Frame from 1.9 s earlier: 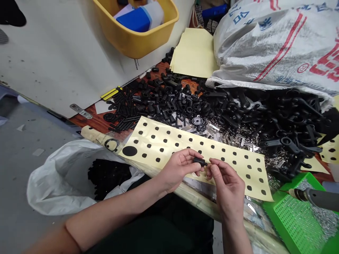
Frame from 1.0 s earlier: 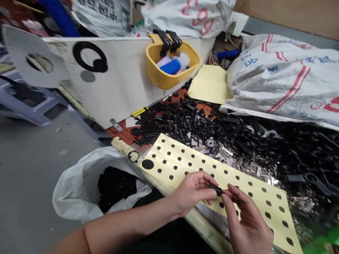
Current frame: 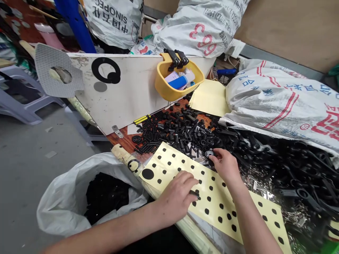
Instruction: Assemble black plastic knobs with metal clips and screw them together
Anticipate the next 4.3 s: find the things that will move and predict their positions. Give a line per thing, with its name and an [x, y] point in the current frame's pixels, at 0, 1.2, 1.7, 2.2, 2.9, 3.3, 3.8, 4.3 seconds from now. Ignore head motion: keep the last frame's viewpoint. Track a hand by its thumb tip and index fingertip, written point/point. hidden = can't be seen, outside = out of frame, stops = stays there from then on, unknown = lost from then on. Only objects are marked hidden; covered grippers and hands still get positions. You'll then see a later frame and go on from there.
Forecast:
round black plastic knob disc: [210, 153] [191, 178] [205, 193] [211, 209] [212, 219] stops
flat silver metal clip: hidden [201, 161] [221, 191] [221, 218] [215, 223] stops
left hand: [193, 194]/[202, 186] [192, 171]/[194, 171] [205, 187]/[209, 184] [215, 204]/[217, 202] [219, 215]/[220, 213] [219, 217]/[219, 214] [219, 218]/[219, 214] [218, 220]/[218, 213]
right hand: [211, 155]/[212, 152] [207, 161]/[207, 165] [229, 198]/[229, 192] [228, 228]/[228, 222] [219, 230]/[219, 222] [218, 229]/[220, 222] [217, 226]/[217, 223] [216, 224]/[216, 224]

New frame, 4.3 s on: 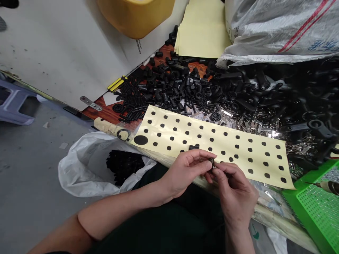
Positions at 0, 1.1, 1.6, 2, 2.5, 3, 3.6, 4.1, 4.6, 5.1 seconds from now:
round black plastic knob disc: [211, 165] [213, 167] [211, 167] [214, 170] [222, 173] [220, 171] [218, 171] [218, 172] stops
flat silver metal clip: [214, 167] [216, 170] [215, 169] [218, 173] [226, 176] [225, 175] [222, 173] [223, 174] [225, 177] [226, 172]
left hand: [217, 165]/[218, 159] [213, 167]/[219, 161] [214, 164]/[217, 159] [214, 173]/[222, 165] [225, 181]/[228, 164] [220, 177]/[225, 168] [220, 178]/[223, 169] [221, 178]/[225, 168] [225, 180]/[227, 170] [226, 172]/[226, 168]
right hand: [216, 168]/[216, 168] [222, 170]/[219, 173] [217, 173]/[219, 168] [221, 174]/[220, 175] [229, 177]/[229, 178] [228, 176]/[227, 177] [223, 175]/[224, 172] [224, 176]/[223, 177] [228, 178]/[228, 181] [231, 177]/[231, 173]

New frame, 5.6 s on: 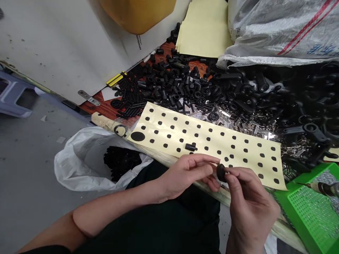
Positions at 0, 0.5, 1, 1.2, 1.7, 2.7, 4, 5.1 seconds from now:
round black plastic knob disc: [221, 173] [223, 178] [225, 184] [223, 184] [222, 188] [225, 181] [220, 173] [220, 172]
flat silver metal clip: [218, 174] [218, 177] [220, 183] [218, 182] [217, 186] hidden hidden hidden
left hand: [221, 171]/[222, 167] [220, 178]/[214, 185] [221, 182]/[214, 189] [220, 182]/[214, 188] [217, 184]/[212, 191] [232, 195]/[234, 171] [221, 179]/[227, 167] [224, 180]/[230, 169]
right hand: [225, 175]/[227, 173] [227, 179]/[225, 177] [224, 191]/[229, 179] [223, 190]/[225, 179] [219, 192]/[222, 183] [231, 182]/[231, 180] [228, 180]/[226, 177] [229, 177]/[227, 177]

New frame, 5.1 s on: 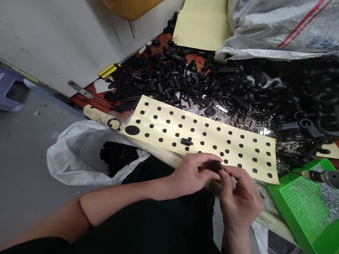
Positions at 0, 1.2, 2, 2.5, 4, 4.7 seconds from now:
black plastic cylindrical stem: [186, 142] [209, 154] [208, 154] [207, 155] [208, 159] [209, 159]
round black plastic knob disc: [215, 167] [231, 160] [225, 159] [224, 160] [218, 161] [220, 160]
left hand: [218, 174]/[225, 164] [214, 159]/[211, 151] [214, 160]/[209, 153] [213, 160]/[209, 155] [208, 161]/[212, 162] [213, 163]/[216, 158]
right hand: [223, 171]/[221, 171] [236, 163]/[237, 160] [230, 161]/[231, 162] [228, 157]/[228, 162] [213, 163]/[214, 153] [219, 165]/[223, 154]

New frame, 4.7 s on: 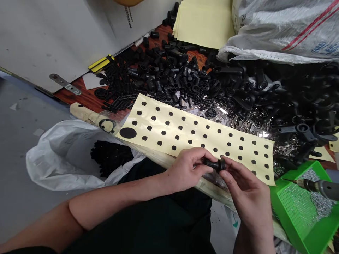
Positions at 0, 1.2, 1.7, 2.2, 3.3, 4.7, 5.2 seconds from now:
black plastic cylindrical stem: [211, 164] [208, 158] [206, 157] [208, 154] [206, 165] [202, 159] [205, 160]
round black plastic knob disc: [221, 165] [216, 162] [215, 162] [214, 156] [214, 168] [210, 162] [212, 161]
left hand: [215, 169]/[218, 164] [211, 162]/[212, 158] [209, 162]/[211, 158] [214, 154]/[210, 151] [217, 181]/[222, 169] [213, 173]/[218, 161] [212, 168]/[219, 159]
right hand: [220, 171]/[224, 158] [215, 169]/[220, 157] [212, 166]/[217, 157] [221, 162]/[223, 155] [224, 177]/[217, 174] [219, 166]/[216, 167] [223, 164]/[219, 165]

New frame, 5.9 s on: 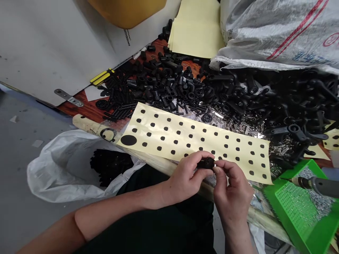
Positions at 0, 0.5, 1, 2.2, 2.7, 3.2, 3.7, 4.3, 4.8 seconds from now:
black plastic cylindrical stem: [201, 164] [203, 166] [208, 165] [207, 169] [206, 170] [207, 171] [208, 167] [203, 168] [203, 172]
round black plastic knob disc: [209, 164] [213, 166] [219, 167] [216, 172] [215, 174] [215, 176] [217, 169] [212, 171] [211, 175]
flat silver metal clip: [215, 164] [219, 166] hidden [221, 173] hidden hidden hidden hidden [215, 180]
left hand: [208, 170]/[214, 161] [212, 172]/[213, 156] [212, 170]/[212, 169] [212, 174]/[213, 174] [210, 176]/[213, 175] [210, 177]/[212, 175] [214, 173]/[211, 169] [215, 183]/[222, 168] [213, 182]/[219, 173]
right hand: [220, 167]/[215, 166] [223, 168]/[219, 169] [217, 176]/[220, 166] [213, 176]/[216, 167] [210, 180]/[214, 167] [208, 181]/[215, 172] [218, 181]/[226, 163] [219, 178]/[218, 178] [217, 177]/[218, 182]

